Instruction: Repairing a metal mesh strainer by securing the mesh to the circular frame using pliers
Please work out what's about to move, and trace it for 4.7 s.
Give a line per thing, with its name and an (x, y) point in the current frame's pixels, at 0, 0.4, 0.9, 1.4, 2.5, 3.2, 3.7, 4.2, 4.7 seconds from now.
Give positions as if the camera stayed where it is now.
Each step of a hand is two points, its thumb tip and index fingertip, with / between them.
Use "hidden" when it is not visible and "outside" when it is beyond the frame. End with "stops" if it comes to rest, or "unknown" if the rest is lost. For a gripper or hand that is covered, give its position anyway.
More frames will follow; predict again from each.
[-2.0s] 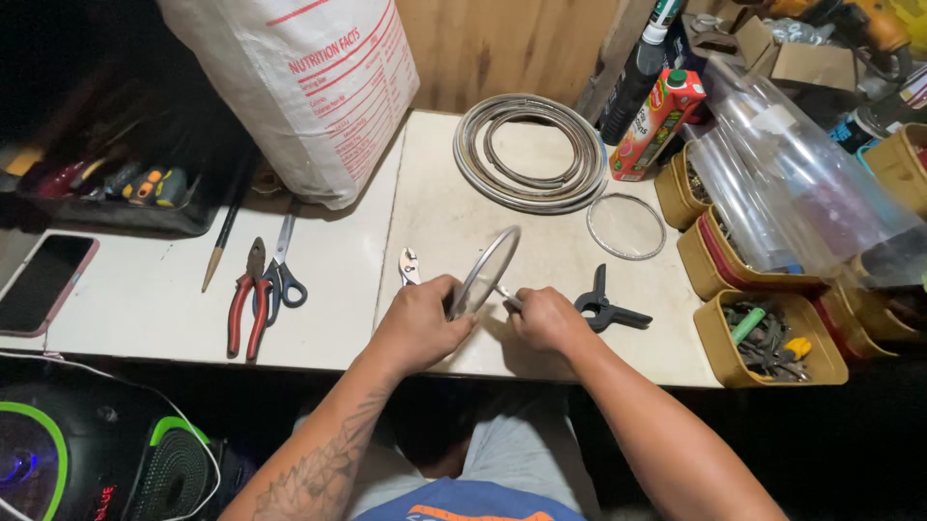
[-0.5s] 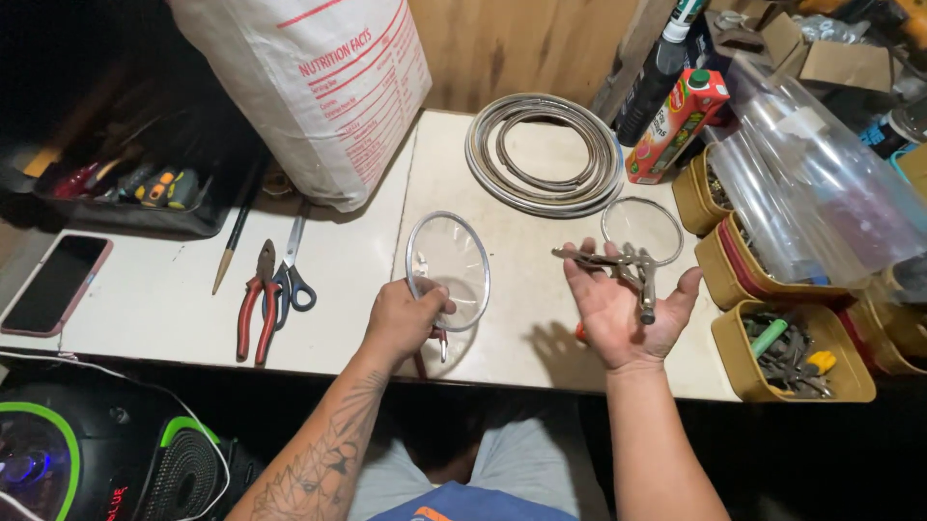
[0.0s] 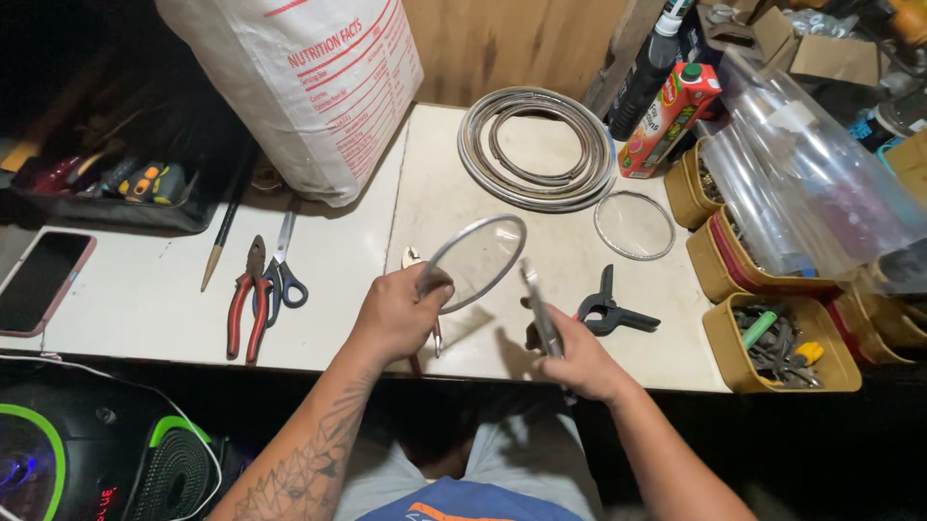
round metal strainer ring with mesh: (472, 265) (487, 270) stops
silver locking pliers: (545, 321) (534, 325) (535, 318) (521, 300) (518, 297) (523, 301) stops
left hand: (448, 292)/(451, 289) (453, 299)/(464, 299) (454, 303)/(466, 307) (452, 308)/(457, 316) (453, 312)/(459, 318) (452, 313)/(457, 321) (448, 308)/(451, 315) stops
right hand: (538, 369)/(523, 320) (541, 371)/(529, 307) (546, 359)/(526, 301) (528, 324)/(519, 292) (525, 315)/(518, 297) (532, 317)/(525, 306) stops

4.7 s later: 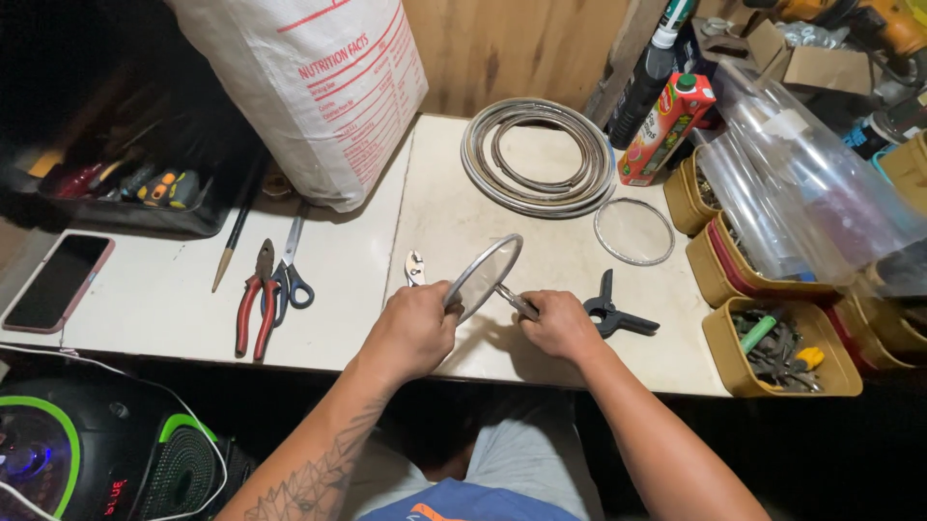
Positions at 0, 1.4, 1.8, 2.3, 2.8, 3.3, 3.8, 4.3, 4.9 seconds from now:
round metal strainer ring with mesh: (484, 279) (490, 280) (495, 286) (493, 286) (553, 224) (546, 240) (517, 254) (504, 258) (508, 254)
silver locking pliers: (523, 305) (525, 302) (524, 304) (523, 305) (525, 298) (502, 307) (471, 343) stops
left hand: (449, 310)/(450, 314) (454, 314)/(457, 320) (460, 326)/(463, 331) (462, 325)/(462, 321) (529, 405)/(486, 335) (495, 370)/(493, 343) (459, 404)/(461, 384) (455, 413)/(469, 377) (458, 411)/(466, 385)
right hand: (526, 319)/(520, 311) (531, 316)/(531, 311) (530, 317)/(526, 309) (527, 319)/(523, 308) (510, 279)/(509, 300) (486, 291)/(481, 307) (564, 280)/(563, 263) (558, 283)/(557, 268) (554, 282)/(557, 266)

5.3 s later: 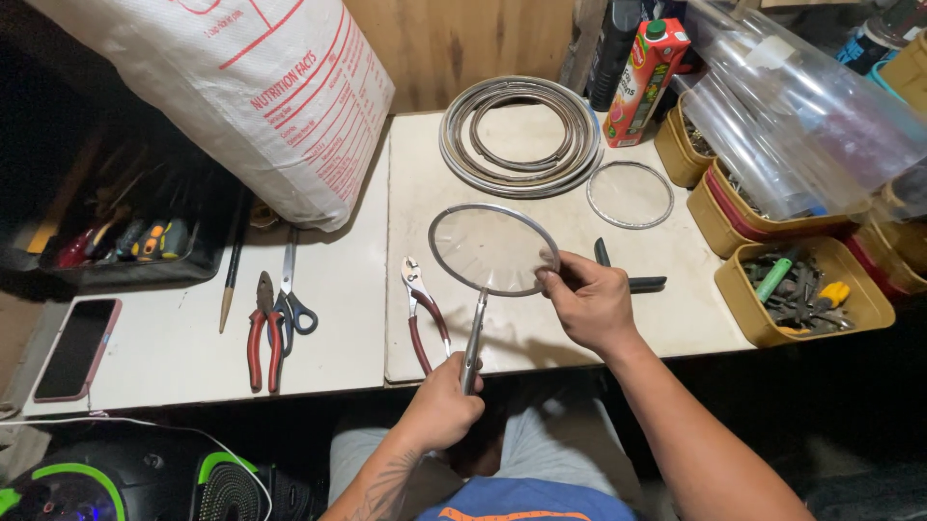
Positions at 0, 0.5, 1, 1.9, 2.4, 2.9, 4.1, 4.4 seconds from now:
left hand: (469, 402)/(475, 386) (472, 404)/(476, 382) (474, 404)/(480, 385) (475, 405)/(485, 386) (477, 403)/(486, 382) (480, 402)/(488, 385) stops

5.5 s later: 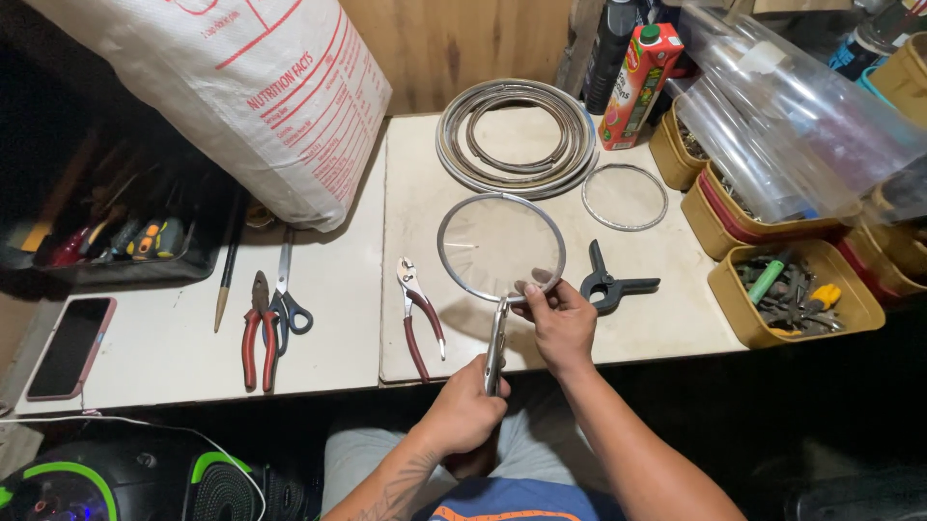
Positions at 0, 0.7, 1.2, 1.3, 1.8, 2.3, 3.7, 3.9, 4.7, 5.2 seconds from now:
silver locking pliers: (495, 349) (476, 348) (471, 347) stops
left hand: (494, 404)/(500, 387) (471, 401)/(478, 383) (462, 396)/(471, 382) (465, 398)/(474, 383) (465, 392)/(475, 379) (465, 391)/(474, 377) (466, 386)/(473, 374) (467, 387)/(473, 374) (470, 372)/(469, 368) (475, 369)/(471, 369)

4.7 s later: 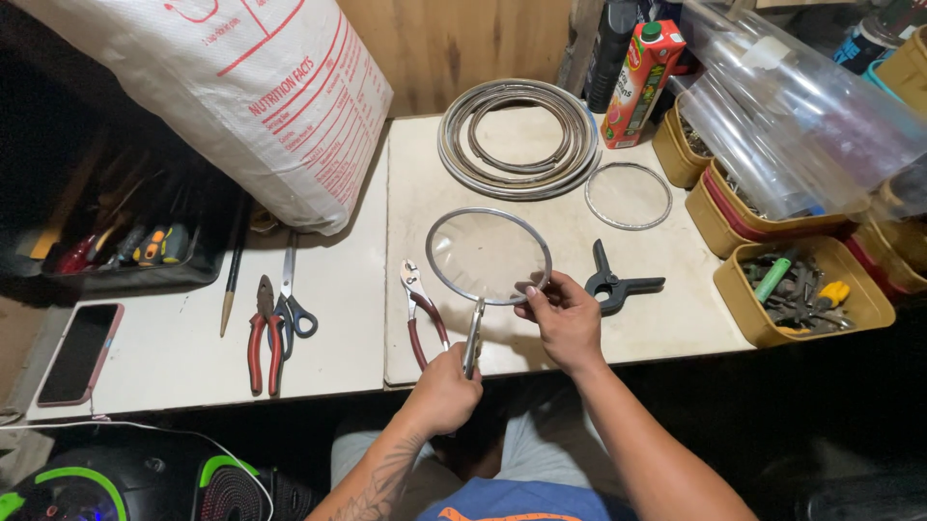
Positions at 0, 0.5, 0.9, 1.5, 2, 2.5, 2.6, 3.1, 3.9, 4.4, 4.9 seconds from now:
round metal strainer ring with mesh: (488, 256) (487, 256) (487, 256) (488, 259) (524, 242) (521, 244) (520, 246) (510, 255) (504, 257) stops
silver locking pliers: (472, 343) (475, 342) (479, 344) (481, 343) (469, 431) (486, 421) (482, 392) (489, 362) stops
left hand: (473, 373)/(472, 370) (478, 370)/(474, 370) (482, 372)/(481, 372) (483, 372)/(486, 365) (484, 445)/(491, 443) (481, 482)/(507, 446) (484, 454)/(500, 409) (494, 421)/(504, 384) (485, 416)/(497, 383) (488, 419)/(499, 382) (489, 416)/(499, 394)
right hand: (529, 290)/(531, 278) (526, 292)/(529, 282) (524, 293)/(527, 284) (518, 297)/(522, 289) (565, 266)/(567, 260) (566, 270)/(569, 262) (565, 271)/(568, 264) (553, 278)/(556, 270) (547, 284)/(549, 276) stops

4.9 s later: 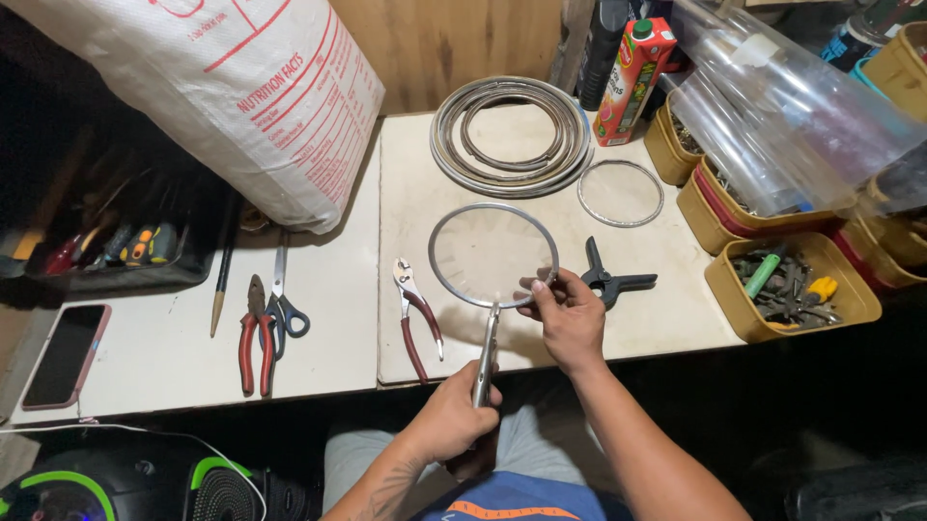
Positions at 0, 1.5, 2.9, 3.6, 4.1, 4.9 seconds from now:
left hand: (484, 415)/(494, 393) (481, 392)/(482, 376) (484, 390)/(490, 374) (490, 387)/(500, 367) (493, 391)/(501, 366) (484, 397)/(494, 377)
right hand: (537, 284)/(539, 275) (539, 278)/(538, 269) (534, 287)/(533, 277) (530, 289)/(528, 287) (527, 296)/(525, 289) (517, 301)/(513, 299)

